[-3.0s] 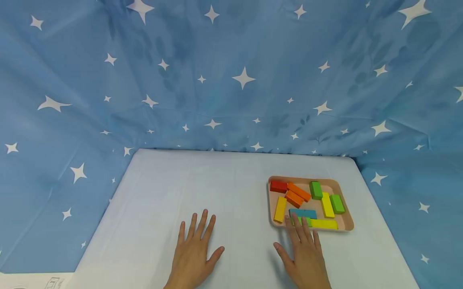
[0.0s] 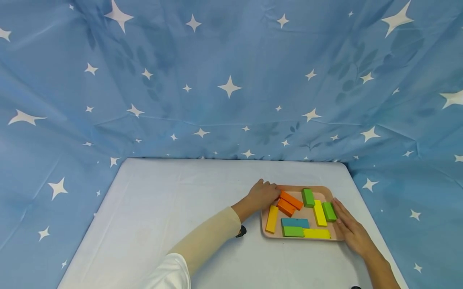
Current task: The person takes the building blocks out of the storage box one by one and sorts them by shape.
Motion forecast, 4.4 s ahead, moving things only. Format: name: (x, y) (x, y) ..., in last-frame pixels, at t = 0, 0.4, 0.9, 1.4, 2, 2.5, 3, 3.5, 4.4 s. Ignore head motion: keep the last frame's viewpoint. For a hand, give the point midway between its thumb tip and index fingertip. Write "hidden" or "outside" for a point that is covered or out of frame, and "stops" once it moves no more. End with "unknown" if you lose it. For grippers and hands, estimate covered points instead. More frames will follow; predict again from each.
red block: hidden hidden (276, 198) (257, 189) (206, 184) (187, 187) stops
left hand: (281, 199) (281, 199) (282, 198) (263, 192) (212, 186) (193, 189) stops

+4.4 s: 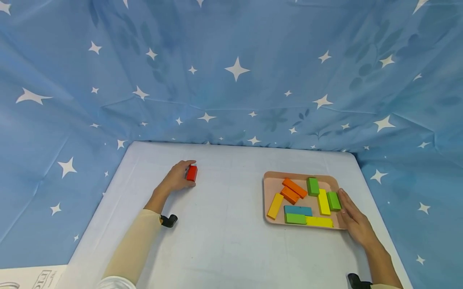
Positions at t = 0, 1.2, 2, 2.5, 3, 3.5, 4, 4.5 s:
short orange block: (289, 195) (289, 195) (289, 195) (295, 196) (294, 190) (273, 178) (225, 171) (212, 173)
left hand: (198, 173) (277, 180) (298, 193) (297, 195) (299, 191) (279, 179) (232, 171) (217, 173)

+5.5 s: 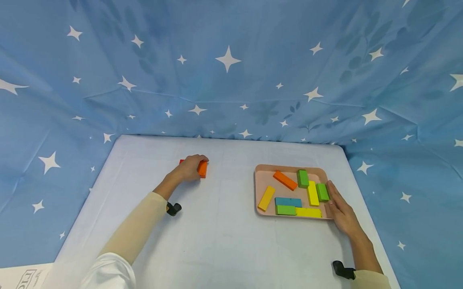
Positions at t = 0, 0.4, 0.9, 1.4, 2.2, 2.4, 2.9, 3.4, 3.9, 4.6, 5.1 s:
green block: (286, 210) (286, 210) (286, 210) (286, 210) (286, 210) (286, 210) (289, 213) (287, 203) (266, 179) (226, 166) (224, 168)
left hand: (208, 169) (207, 169) (219, 167) (256, 175) (300, 216) (299, 218) (296, 216) (294, 207) (273, 182) (231, 167) (229, 169)

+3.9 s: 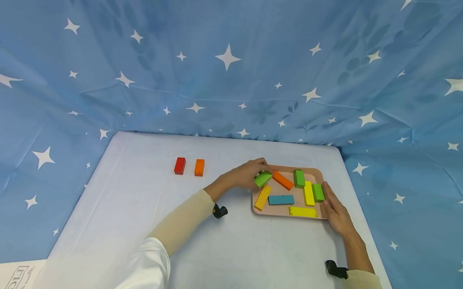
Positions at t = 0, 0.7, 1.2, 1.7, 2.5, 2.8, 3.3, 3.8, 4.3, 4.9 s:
green block: (263, 178) (224, 165) (221, 167) (222, 168) (223, 167) (223, 167) (226, 168) stops
left hand: (270, 181) (229, 166) (227, 168) (227, 168) (227, 168) (227, 168) (241, 165) (277, 173) (304, 180) (307, 185)

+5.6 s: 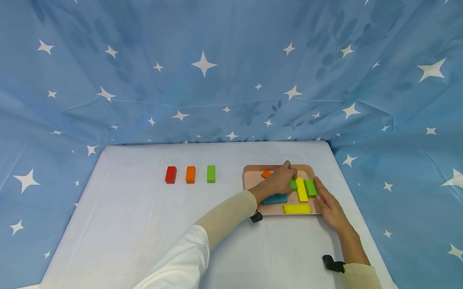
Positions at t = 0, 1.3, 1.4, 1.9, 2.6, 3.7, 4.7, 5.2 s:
green block: (294, 185) (228, 169) stops
left hand: (299, 185) (234, 172) (235, 174) (234, 177) (233, 177) (308, 188) (318, 189) (317, 187)

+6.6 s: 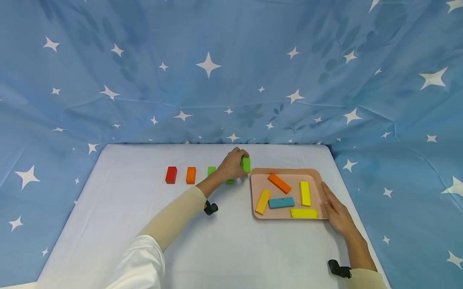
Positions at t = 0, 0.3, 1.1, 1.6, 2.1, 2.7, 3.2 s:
green block: (246, 165) (247, 170) (248, 175) stops
left hand: (252, 165) (253, 171) (251, 175) (252, 174) (260, 170) (279, 200) (274, 205)

